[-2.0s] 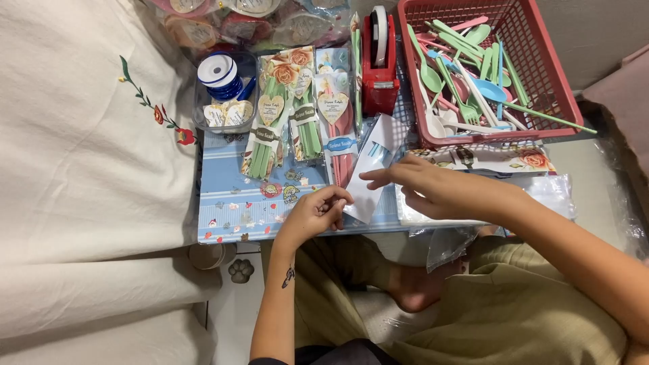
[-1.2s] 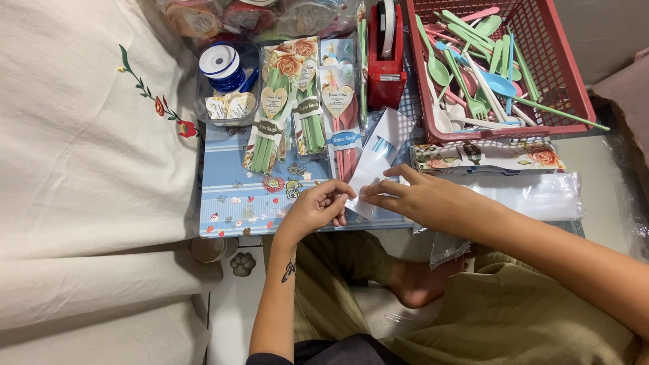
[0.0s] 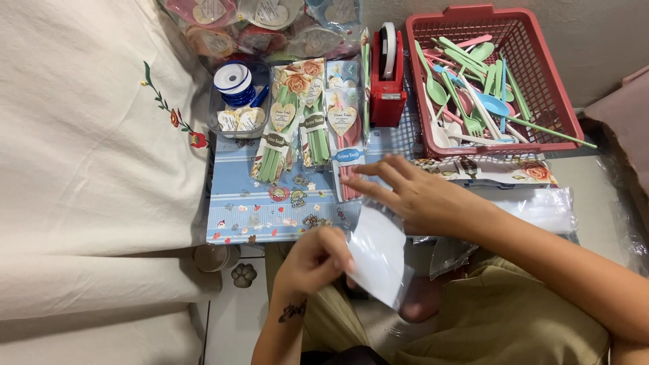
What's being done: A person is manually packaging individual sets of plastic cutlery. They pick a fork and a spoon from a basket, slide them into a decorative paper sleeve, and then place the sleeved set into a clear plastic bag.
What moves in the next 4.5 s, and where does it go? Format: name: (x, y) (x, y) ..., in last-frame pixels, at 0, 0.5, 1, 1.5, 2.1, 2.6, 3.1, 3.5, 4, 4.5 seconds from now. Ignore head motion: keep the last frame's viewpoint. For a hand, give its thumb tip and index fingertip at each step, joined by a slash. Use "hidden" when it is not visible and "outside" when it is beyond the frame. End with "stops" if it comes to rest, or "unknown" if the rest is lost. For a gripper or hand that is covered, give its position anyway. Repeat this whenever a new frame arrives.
packaged blue cutlery set: (378, 250) (400, 110) (335, 122) (335, 101) (308, 111) (311, 111) stops
packaged pink cutlery set: (345, 142) (336, 106) stops
left hand: (352, 264)/(354, 271) (362, 250)/(366, 238) (351, 204)/(352, 183) (345, 199)/(348, 180) (347, 204)/(349, 189) stops
right hand: (390, 208)/(346, 181) (369, 172)/(365, 173) (353, 165)/(347, 131) (362, 124)/(350, 94) (322, 162)/(312, 126) (328, 171)/(318, 131) (358, 169)/(348, 131) (401, 184)/(388, 159) (421, 234)/(422, 209) (424, 218)/(431, 212)

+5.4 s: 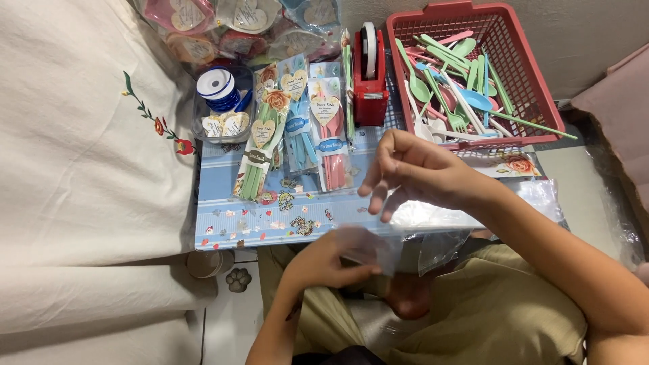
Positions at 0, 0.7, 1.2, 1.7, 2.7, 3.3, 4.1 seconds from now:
clear plastic bag: (373, 228) (351, 201) (314, 201) (313, 211) (324, 215) (339, 197) (341, 195)
floral paper sleeve: (482, 164) (482, 164) (482, 164) (482, 164) (482, 164) (482, 164) (451, 166)
left hand: (380, 270)/(385, 250) (321, 251)/(331, 247) (270, 231)/(261, 194) (335, 252)/(336, 225) (331, 218)/(348, 210) (350, 201)/(343, 206) (347, 203)/(342, 206)
right hand: (388, 165)/(383, 171) (394, 164)/(389, 158) (376, 198)/(366, 194) (370, 212)/(359, 187) (354, 206)/(330, 169) (397, 173)/(384, 146) (496, 171)/(440, 156)

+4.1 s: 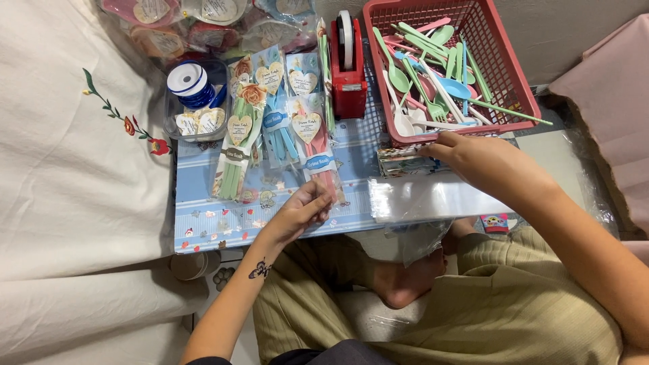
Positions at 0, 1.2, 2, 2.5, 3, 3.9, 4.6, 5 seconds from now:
clear plastic bag: (322, 190) (330, 214) (305, 198) (307, 197) (309, 198) (311, 201) (308, 200) (300, 201)
floral paper sleeve: (431, 156) (338, 189) (380, 192) (388, 213) (388, 214) (387, 216) (371, 207) (341, 203)
left hand: (329, 197)/(324, 200) (333, 221)/(331, 226) (317, 199)/(310, 205) (318, 199)/(312, 205) (324, 205)/(316, 209) (330, 212)/(322, 216) (332, 209)/(336, 208) (336, 206)/(331, 207)
right hand: (475, 159)/(420, 147) (364, 205)/(366, 205) (406, 224)/(400, 198) (407, 242)/(410, 228) (409, 239)/(412, 228) (405, 243)/(406, 230) (394, 227)/(382, 217) (354, 212)/(357, 205)

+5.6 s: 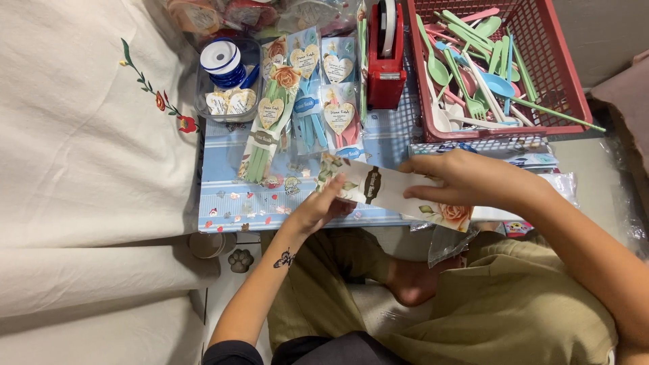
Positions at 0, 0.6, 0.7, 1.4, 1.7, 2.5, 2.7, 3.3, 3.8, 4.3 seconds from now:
clear plastic bag: (316, 177) (315, 175) (315, 175) (302, 167) (304, 167) (317, 171) (326, 172) (334, 181) (343, 172) (355, 169)
floral paper sleeve: (396, 193) (383, 192) (380, 192) (380, 188) (376, 188) (364, 180) (357, 175) (334, 181) (336, 172) (350, 169)
left hand: (340, 171)/(354, 192) (348, 176)/(356, 211) (352, 180)/(360, 217) (312, 156)/(325, 158) (326, 167)/(339, 205) (311, 155)/(331, 169) (312, 158)/(336, 176) (309, 152)/(351, 161) (324, 200)/(327, 179) (307, 162)/(330, 162)
right hand: (410, 197)/(406, 178) (399, 196)/(395, 181) (398, 192)/(393, 171) (408, 191)/(402, 179) (403, 184)/(397, 174) (407, 183)/(400, 165) (421, 187)/(401, 169) (399, 188)/(396, 186) (397, 166)/(409, 151) (406, 164)/(405, 158)

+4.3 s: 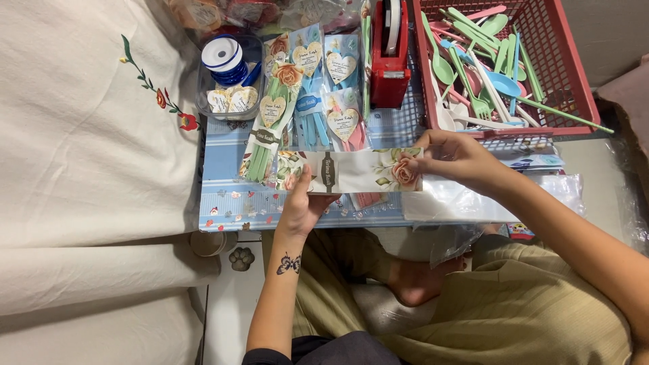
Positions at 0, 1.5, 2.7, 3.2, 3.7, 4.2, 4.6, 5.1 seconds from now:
clear plastic bag: (355, 170) (370, 165) (350, 158) (351, 158) (363, 170) (362, 166) (363, 168) (356, 158)
floral paper sleeve: (350, 170) (359, 167) (342, 159) (343, 159) (357, 171) (357, 167) (358, 169) (348, 160)
green plastic spoon: (438, 60) (438, 60) (510, 71) (499, 129) (428, 165) (396, 163) (388, 163) (368, 153)
left hand: (307, 163)/(329, 163) (327, 177)/(337, 177) (308, 174)/(311, 178) (308, 173)/(312, 177) (328, 178)/(339, 180) (319, 170)/(343, 171) (323, 171)/(352, 181) (310, 168)/(328, 174)
right hand: (407, 166)/(405, 160) (450, 155)/(449, 150) (566, 63)/(573, 60) (565, 127)/(557, 116) (481, 161)/(485, 158) (450, 156)/(449, 150) (449, 151)/(439, 143) (465, 153)/(432, 136)

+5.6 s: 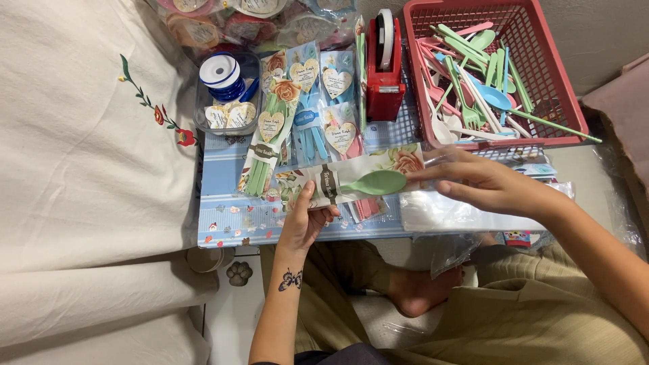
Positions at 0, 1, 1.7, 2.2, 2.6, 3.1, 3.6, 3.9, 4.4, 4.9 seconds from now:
clear plastic bag: (357, 178) (360, 176) (356, 175) (354, 171) (358, 174) (370, 182) (370, 187) (372, 185) (372, 187) (360, 180)
floral paper sleeve: (351, 179) (352, 178) (348, 177) (344, 173) (352, 176) (364, 183) (365, 187) (366, 187) (366, 189) (354, 182)
green plastic spoon: (353, 187) (341, 188) (337, 186) (334, 183) (341, 186) (356, 192) (358, 196) (359, 197) (361, 199) (346, 192)
green plastic fork: (461, 99) (461, 99) (470, 97) (509, 141) (455, 168) (412, 182) (398, 188) (397, 184) (391, 184) (377, 179)
left hand: (313, 184)/(334, 188) (310, 186)/(330, 185) (307, 183)/(324, 182) (305, 182)/(319, 181) (315, 183)/(332, 184) (331, 188)/(348, 192) (337, 191)/(353, 195) (338, 195)/(356, 201) (340, 197)/(359, 221) (320, 188)/(340, 193)
right hand: (439, 191)/(407, 183) (471, 167)/(461, 169) (495, 117)/(488, 103) (565, 138)/(552, 126) (502, 162)/(492, 155) (462, 178)/(458, 174) (451, 174)/(444, 169) (451, 167)/(435, 158) (446, 167)/(445, 159) (467, 169)/(434, 157)

